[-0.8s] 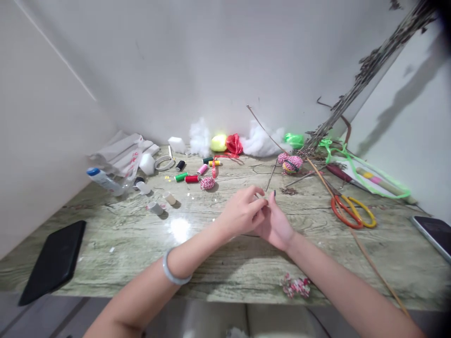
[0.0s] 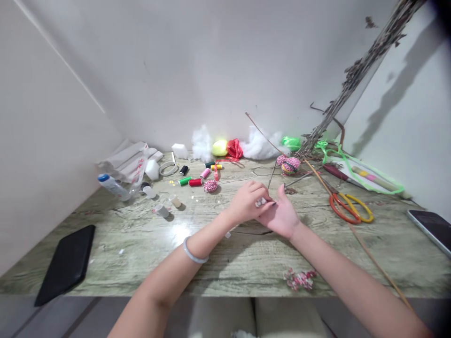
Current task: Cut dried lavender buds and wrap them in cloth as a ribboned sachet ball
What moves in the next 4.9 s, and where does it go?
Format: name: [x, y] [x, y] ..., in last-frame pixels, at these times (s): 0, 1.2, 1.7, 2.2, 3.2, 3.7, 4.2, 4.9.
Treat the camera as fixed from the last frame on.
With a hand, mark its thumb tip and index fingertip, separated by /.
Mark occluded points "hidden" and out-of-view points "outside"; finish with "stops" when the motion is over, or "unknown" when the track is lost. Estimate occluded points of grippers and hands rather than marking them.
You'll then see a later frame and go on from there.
white cloth with cotton and lavender filling: [261, 202] hidden [272, 200] [277, 201] [272, 204] [272, 200] [269, 201] [248, 187]

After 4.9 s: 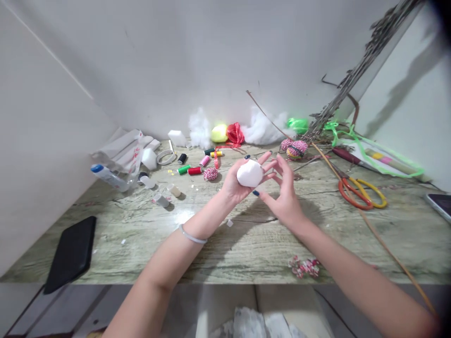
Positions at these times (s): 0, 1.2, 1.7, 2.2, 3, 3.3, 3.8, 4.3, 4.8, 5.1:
white cloth with cotton and lavender filling: [249, 174] [260, 180] [246, 193] [245, 188] [246, 205] [246, 203] [245, 189] [238, 201] [245, 198] [248, 199]
left hand: [250, 159]/[261, 160] [256, 197]/[245, 167] [239, 201]/[239, 183] [227, 184]/[230, 180] [237, 210]/[234, 215] [231, 197]/[227, 195] [219, 191]/[221, 184] [222, 188]/[226, 180] [216, 183]/[218, 185] [224, 194]/[224, 191]
right hand: [260, 191]/[280, 157] [263, 184]/[265, 174] [248, 210]/[252, 181] [253, 199]/[261, 175] [266, 192]/[263, 183] [267, 188]/[264, 184] [278, 183]/[276, 180] [262, 193]/[256, 182] [279, 191]/[278, 189] [270, 193]/[275, 169]

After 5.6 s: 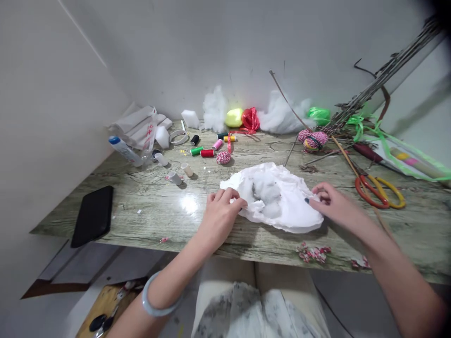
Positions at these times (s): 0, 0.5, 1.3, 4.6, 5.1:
left hand: [239, 208]/[245, 207] [248, 228]/[259, 225] [221, 221]/[222, 221] [205, 203]/[208, 198] [204, 205]/[208, 200]
right hand: [308, 200]/[311, 194] [304, 225]/[306, 211] [306, 223]/[307, 212] unknown

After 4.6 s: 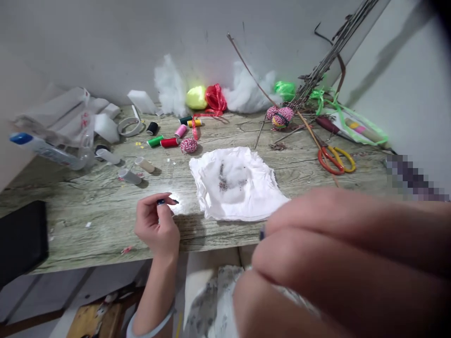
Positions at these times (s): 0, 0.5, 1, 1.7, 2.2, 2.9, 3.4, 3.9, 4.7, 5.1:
white cloth with cotton and lavender filling: [236, 184] [236, 184] [236, 184] [235, 187] [233, 189] [229, 191] [226, 183] [229, 186] [219, 183] [224, 172]
plain white cloth sheet: hidden hidden hidden hidden hidden hidden [264, 211] [264, 211] [253, 222] [248, 203]
left hand: [164, 203]/[168, 196] [163, 206]/[168, 199] [183, 203]/[191, 198] [188, 226]/[198, 222] [188, 217]/[182, 202] [217, 229]/[214, 221] [247, 206]/[249, 206] [236, 220]/[240, 217] [235, 206]/[237, 200] [203, 194]/[205, 194]

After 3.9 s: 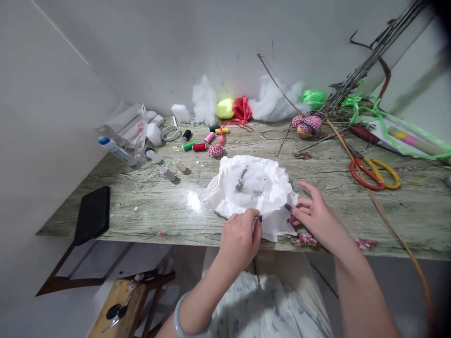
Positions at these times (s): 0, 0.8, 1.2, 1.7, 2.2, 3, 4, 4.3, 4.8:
white cloth with cotton and lavender filling: [249, 189] [240, 185] [246, 175] [246, 178] [247, 178] [240, 175] [242, 187] [249, 184] [278, 188]
plain white cloth sheet: [276, 225] [271, 225] [267, 206] [271, 210] [269, 214] hidden [277, 220] stops
left hand: [254, 221]/[259, 219] [254, 208]/[257, 202] [226, 192]/[228, 193] [247, 202]/[255, 196] [253, 211]/[259, 199] [236, 189]/[247, 182] [237, 220]/[226, 208] [258, 216]/[249, 210] [235, 213]/[239, 201]
right hand: [290, 205]/[298, 184] [271, 202]/[290, 175] [287, 197]/[299, 171] [281, 194]/[293, 165] [278, 197]/[291, 169] unknown

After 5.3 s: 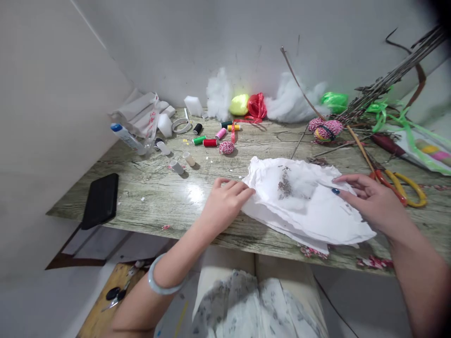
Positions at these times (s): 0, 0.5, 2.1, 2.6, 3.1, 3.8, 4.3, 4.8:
white cloth with cotton and lavender filling: [302, 196] [321, 182] [205, 198] [205, 198] [205, 198] [212, 203] [244, 196] [276, 190]
plain white cloth sheet: [289, 228] [289, 228] [326, 203] [302, 199] [292, 200] [300, 211] [305, 205] [374, 192]
left hand: [245, 194]/[252, 194] [254, 187]/[263, 189] [289, 244]/[300, 229] [289, 244]/[295, 233] [246, 248]/[261, 240] [168, 191]/[172, 187] [197, 192]/[200, 181] [221, 188]/[220, 174]
right hand: [337, 193]/[336, 184] [362, 181]/[366, 168] [360, 201]/[373, 179] [287, 194]/[282, 171] [301, 199]/[302, 177] [297, 183]/[293, 191] [285, 183]/[287, 189] [326, 143]/[329, 156]

